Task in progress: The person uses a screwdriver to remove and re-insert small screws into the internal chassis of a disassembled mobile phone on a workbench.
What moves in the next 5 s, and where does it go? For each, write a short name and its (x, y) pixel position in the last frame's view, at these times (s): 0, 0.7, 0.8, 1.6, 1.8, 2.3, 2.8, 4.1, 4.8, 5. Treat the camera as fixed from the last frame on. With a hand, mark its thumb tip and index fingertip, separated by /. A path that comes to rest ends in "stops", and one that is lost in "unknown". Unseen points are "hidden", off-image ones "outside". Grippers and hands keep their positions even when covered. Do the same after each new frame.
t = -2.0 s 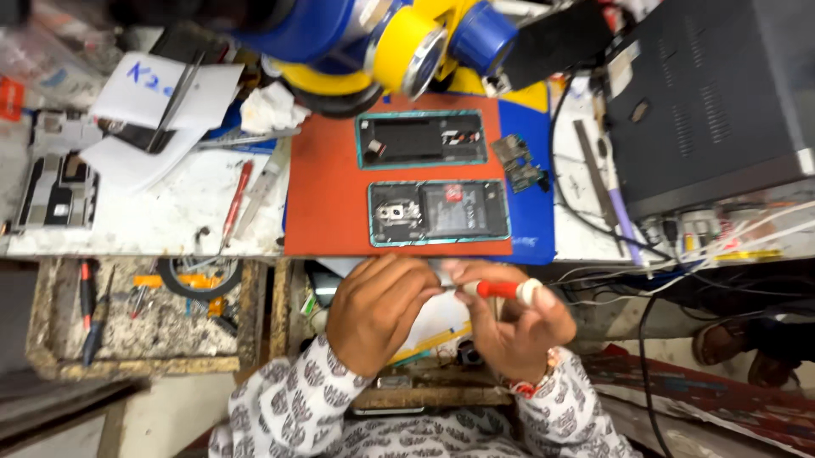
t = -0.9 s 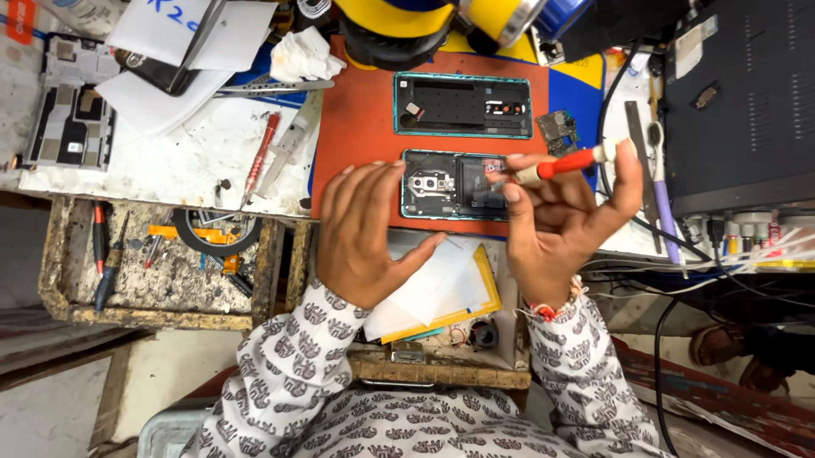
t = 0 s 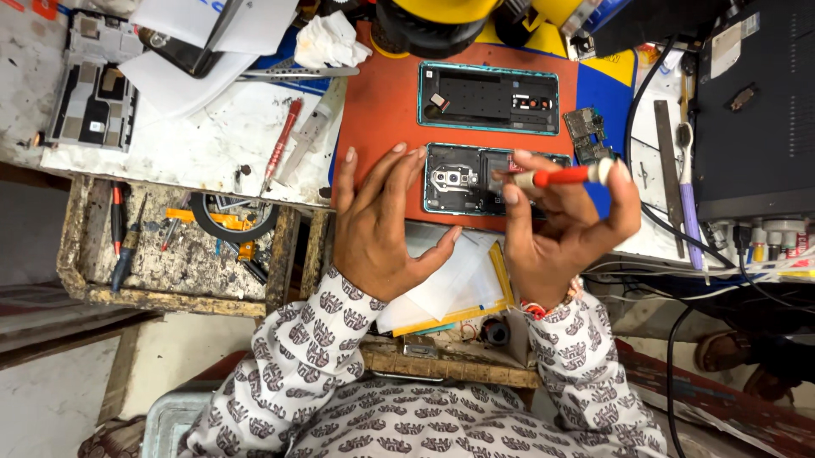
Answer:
red and white screwdriver: (563, 176) (504, 153) (500, 151) (471, 157) (468, 149) (464, 174) (473, 170) (437, 338) (412, 326) (414, 319)
open phone chassis with battery: (490, 181) (490, 181) (490, 181) (505, 187) stops
left hand: (453, 229)/(414, 153) (442, 223)/(421, 164) (442, 223)/(420, 167) (438, 223)/(427, 188) (438, 222)/(428, 185) (435, 222)/(427, 190) (434, 223)/(426, 192) (408, 182)/(407, 150) (439, 70)/(430, 49) (439, 61)/(430, 41)
right hand: (513, 186)/(601, 177) (471, 171)/(540, 134) (471, 171)/(535, 133) (464, 172)/(499, 146) (461, 170)/(496, 143) (449, 176)/(481, 159) (455, 176)/(494, 156) (423, 290)/(443, 363) (416, 281)/(417, 367) (417, 277)/(419, 363)

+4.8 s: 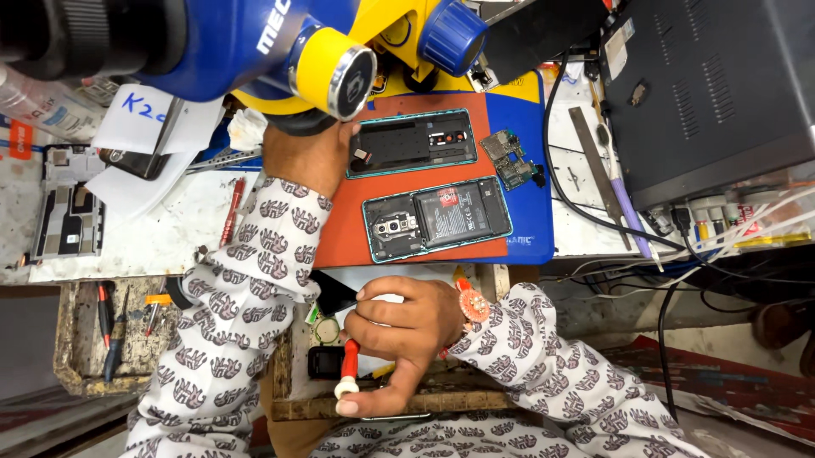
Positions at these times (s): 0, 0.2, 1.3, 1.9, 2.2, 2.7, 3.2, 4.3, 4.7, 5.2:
red and white screwdriver: (350, 360) (351, 354) (348, 353) (460, 338) (480, 344) (486, 330) (479, 326) (661, 241) (597, 267) (486, 241)
left hand: (356, 128)/(345, 114) (354, 122)/(343, 107) (358, 125)/(346, 114) (395, 299)/(393, 280) (412, 316)/(412, 302) (418, 317)/(420, 305) (412, 312)/(412, 300) (381, 282)/(350, 260) (378, 279)/(342, 242) (391, 283)/(364, 232)
right hand: (356, 319)/(350, 397) (358, 315)/(351, 393) (355, 327)/(348, 399) (432, 331)/(420, 308) (449, 326)/(451, 321) (458, 315)/(523, 337) (439, 317)/(438, 302) (597, 231)/(717, 267) (547, 252)/(653, 282) (457, 241)/(517, 244)

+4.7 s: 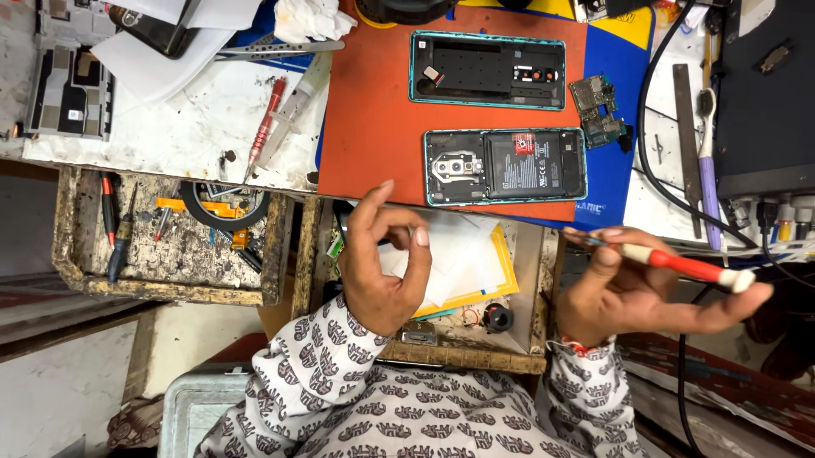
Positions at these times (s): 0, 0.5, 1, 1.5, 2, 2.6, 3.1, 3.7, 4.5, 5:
red and white screwdriver: (681, 265) (575, 218) (447, 183) (444, 168) (440, 170) (449, 179) (443, 181) (654, 161) outside (666, 92)
left hand: (421, 233)/(389, 183) (434, 239)/(414, 175) (433, 242)/(413, 179) (434, 243)/(417, 178) (432, 246)/(420, 179) (431, 248)/(417, 182) (432, 247)/(415, 181) (427, 242)/(411, 181) (430, 237)/(428, 189) (451, 88)/(447, 74)
right hand: (620, 235)/(750, 296) (526, 207)/(635, 234) (448, 180)/(463, 174) (434, 182)/(460, 160) (435, 185)/(447, 167) (431, 189)/(457, 177) (439, 185)/(447, 167) (645, 178)/(701, 191) outside (697, 119)/(689, 105)

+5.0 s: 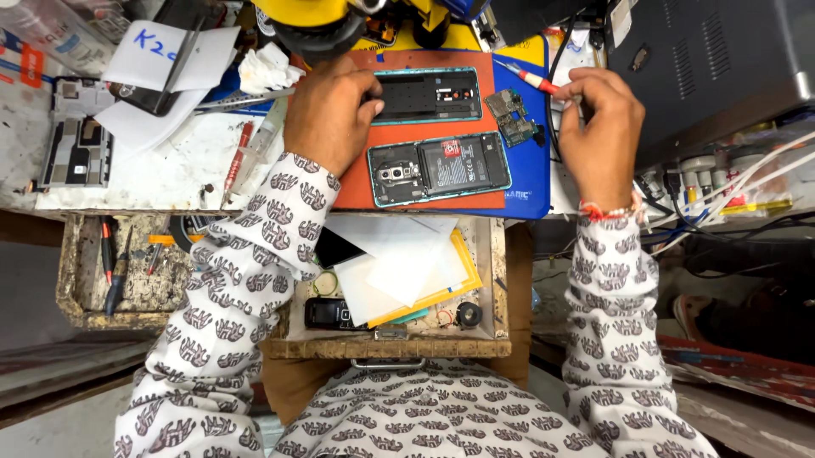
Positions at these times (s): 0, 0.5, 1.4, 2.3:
open phone chassis with battery: (438, 169) (438, 169) (438, 169) (481, 160)
left hand: (380, 106)/(374, 96) (376, 99)/(372, 100) (421, 227)/(399, 141) (443, 221)/(458, 188)
right hand: (577, 103)/(566, 92) (494, 152)/(497, 131) (561, 232)/(575, 234) (511, 191)/(512, 188)

